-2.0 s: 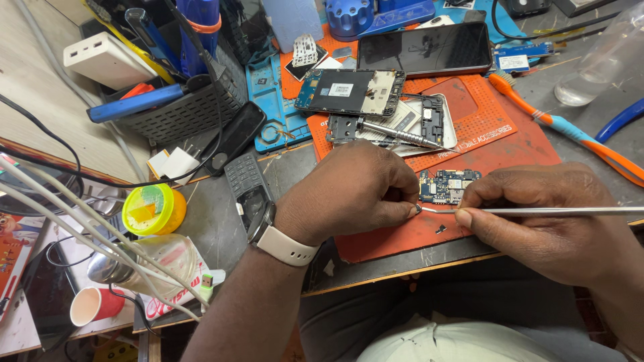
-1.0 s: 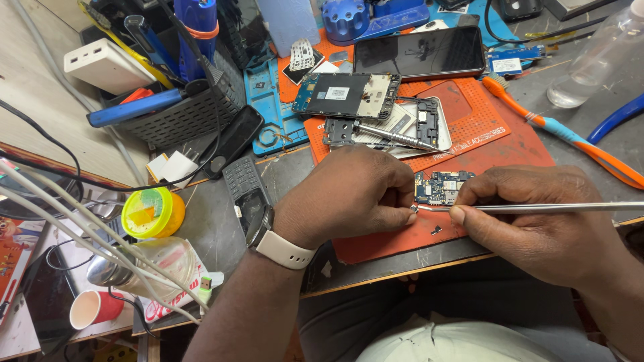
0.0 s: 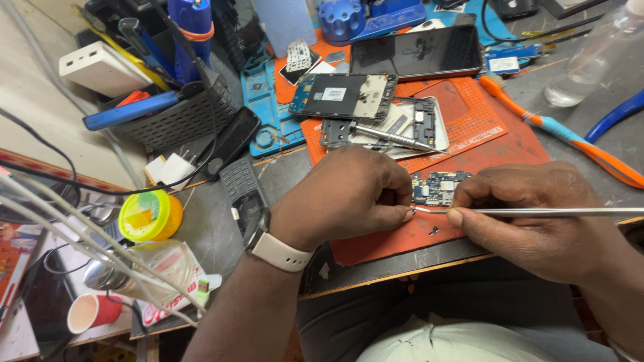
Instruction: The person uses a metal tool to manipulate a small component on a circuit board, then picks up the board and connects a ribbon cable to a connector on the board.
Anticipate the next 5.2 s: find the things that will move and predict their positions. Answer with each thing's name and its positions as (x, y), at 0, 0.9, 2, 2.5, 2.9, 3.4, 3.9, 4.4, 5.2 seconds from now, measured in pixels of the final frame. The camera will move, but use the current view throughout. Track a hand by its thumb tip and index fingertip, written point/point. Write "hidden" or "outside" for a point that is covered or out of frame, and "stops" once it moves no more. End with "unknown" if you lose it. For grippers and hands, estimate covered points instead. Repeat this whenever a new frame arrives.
metal tweezers: (531, 212) (563, 207) (590, 197) (565, 209) (546, 205) (538, 208) (536, 202) (529, 204) (585, 220)
left hand: (406, 217)/(397, 206) (410, 221)/(397, 209) (418, 224)/(403, 207) (410, 213)/(404, 198) (398, 212)/(399, 200) (400, 210)/(404, 198) (403, 209)/(406, 197) (401, 211)/(406, 199) (415, 210)/(411, 196)
right hand: (454, 218)/(456, 212) (462, 217)/(471, 219) (473, 205)/(469, 200) (468, 214)/(465, 203) (463, 214)/(465, 205) (460, 215)/(455, 203) (462, 214)/(453, 204) (461, 226)/(456, 219) (488, 191)/(481, 170)

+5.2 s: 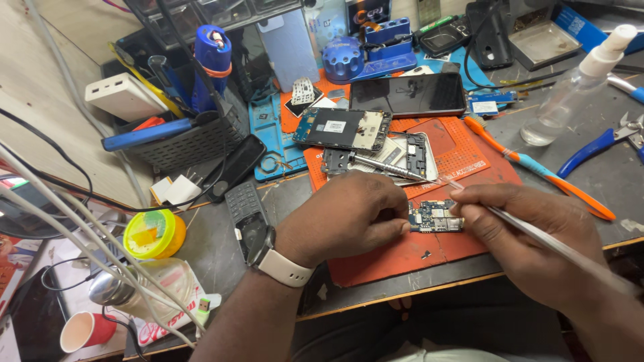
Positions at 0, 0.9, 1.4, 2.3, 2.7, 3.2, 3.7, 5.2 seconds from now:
metal tweezers: (538, 236) (513, 227) (497, 230) (477, 184) stops
small phone circuit board: (435, 216) (432, 211) (418, 215) (419, 234) (412, 225) (411, 185) (281, 19) (382, 138)
phone display frame assembly: (342, 128) (342, 128) (342, 128) (342, 128) (347, 130) (342, 110) (380, 112) (415, 201)
left hand: (405, 230)/(402, 217) (398, 192)/(401, 184) (399, 204)/(406, 200) (399, 228)/(399, 219) (388, 218)/(393, 211) (381, 187)/(381, 172) (263, 44)/(252, 30) (359, 145)/(359, 129)
right hand: (469, 216)/(463, 197) (454, 222)/(463, 195) (439, 219)/(432, 197) (445, 147)/(487, 144) (383, 168)/(369, 85) (376, 134)/(368, 73) (409, 66)/(394, 41) (423, 153)/(382, 125)

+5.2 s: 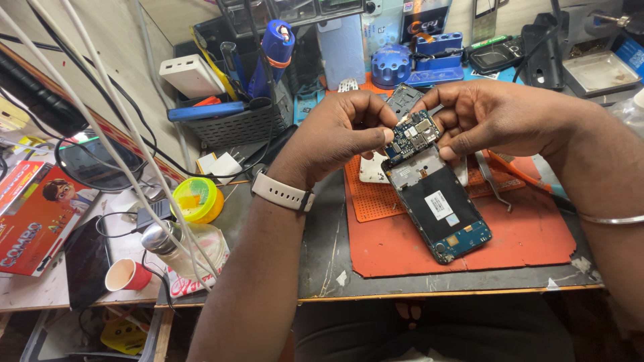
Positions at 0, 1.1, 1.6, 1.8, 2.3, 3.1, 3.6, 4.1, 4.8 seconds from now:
small phone circuit board: (413, 136) (418, 152) (417, 149) (418, 149) (420, 148) (419, 139) (422, 126) (413, 139) (411, 148)
phone display frame assembly: (435, 199) (439, 190) (438, 188) (440, 189) (440, 189) (437, 186) stops
left hand: (391, 137)/(393, 124) (393, 150)/(399, 139) (396, 143)/(397, 131) (380, 132)/(381, 126) (377, 194)/(367, 175) (404, 158)/(403, 148) (392, 160)/(400, 148) stops
right hand: (448, 153)/(414, 126) (449, 143)/(425, 129) (429, 140)/(426, 138) (440, 135)/(436, 138) (440, 135)/(436, 138) (440, 125)/(432, 131) (440, 109)/(434, 113) (432, 136)/(415, 121) (431, 145)/(423, 133)

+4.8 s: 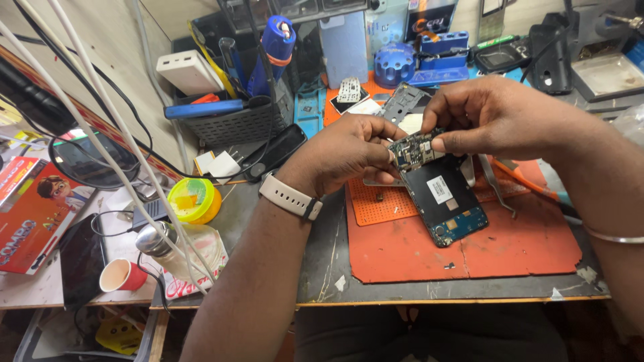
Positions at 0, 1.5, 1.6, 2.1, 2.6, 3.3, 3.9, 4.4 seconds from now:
small phone circuit board: (417, 150) (413, 133) (413, 135) (421, 124) (421, 125) (424, 131) stops
phone display frame assembly: (439, 189) (426, 170) (426, 171) (415, 153) stops
left hand: (394, 161)/(407, 145) (394, 123)/(406, 110) (394, 127)/(406, 111) (387, 110)/(398, 92) (400, 107)/(399, 85) (407, 117)/(416, 125) (406, 121)/(413, 132) (407, 114)/(402, 142)
right hand: (437, 148)/(429, 135) (438, 138)/(419, 122) (436, 139)/(417, 125) (432, 132)/(419, 108) (433, 134)/(422, 113) (436, 136)/(425, 115) (436, 139)/(425, 110) (449, 131)/(441, 115)

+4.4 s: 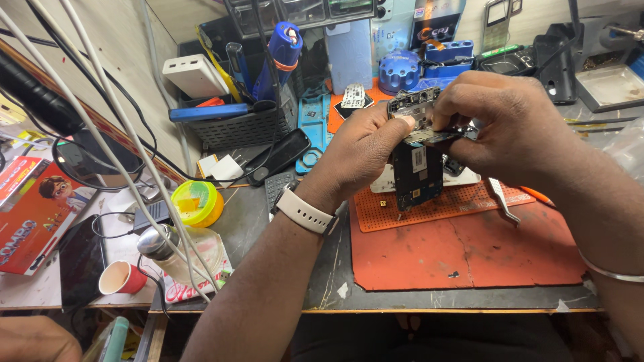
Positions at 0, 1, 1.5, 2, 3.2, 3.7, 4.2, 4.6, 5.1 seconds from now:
left hand: (410, 119)/(404, 148) (408, 121)/(417, 131) (405, 125)/(414, 136) (405, 123)/(414, 137) (408, 122)/(411, 135) (408, 120)/(410, 136) (406, 115)/(403, 134) (406, 119)/(405, 136) (408, 117)/(410, 135)
right hand: (452, 138)/(445, 122) (439, 138)/(433, 122) (438, 138)/(440, 125) (439, 145)/(438, 130) (438, 148)/(425, 125) (444, 144)/(425, 124) (435, 130)/(426, 117) (439, 138)/(425, 121) (435, 140)/(424, 118)

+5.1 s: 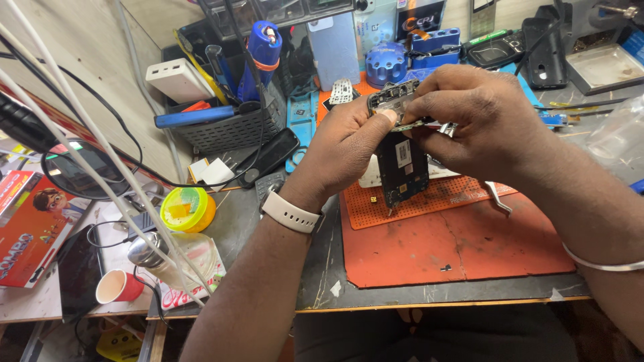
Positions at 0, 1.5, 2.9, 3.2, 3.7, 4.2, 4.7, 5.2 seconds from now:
left hand: (392, 111)/(395, 129) (392, 109)/(403, 110) (395, 108)/(402, 116) (395, 110)/(401, 119) (394, 110)/(403, 118) (396, 113)/(403, 119) (403, 112)/(414, 113) (392, 111)/(399, 118)
right hand: (420, 133)/(408, 111) (412, 127)/(414, 95) (418, 131)/(415, 111) (417, 126)/(416, 107) (420, 127)/(414, 107) (424, 132)/(415, 112) (425, 141)/(423, 122) (421, 128)/(410, 105)

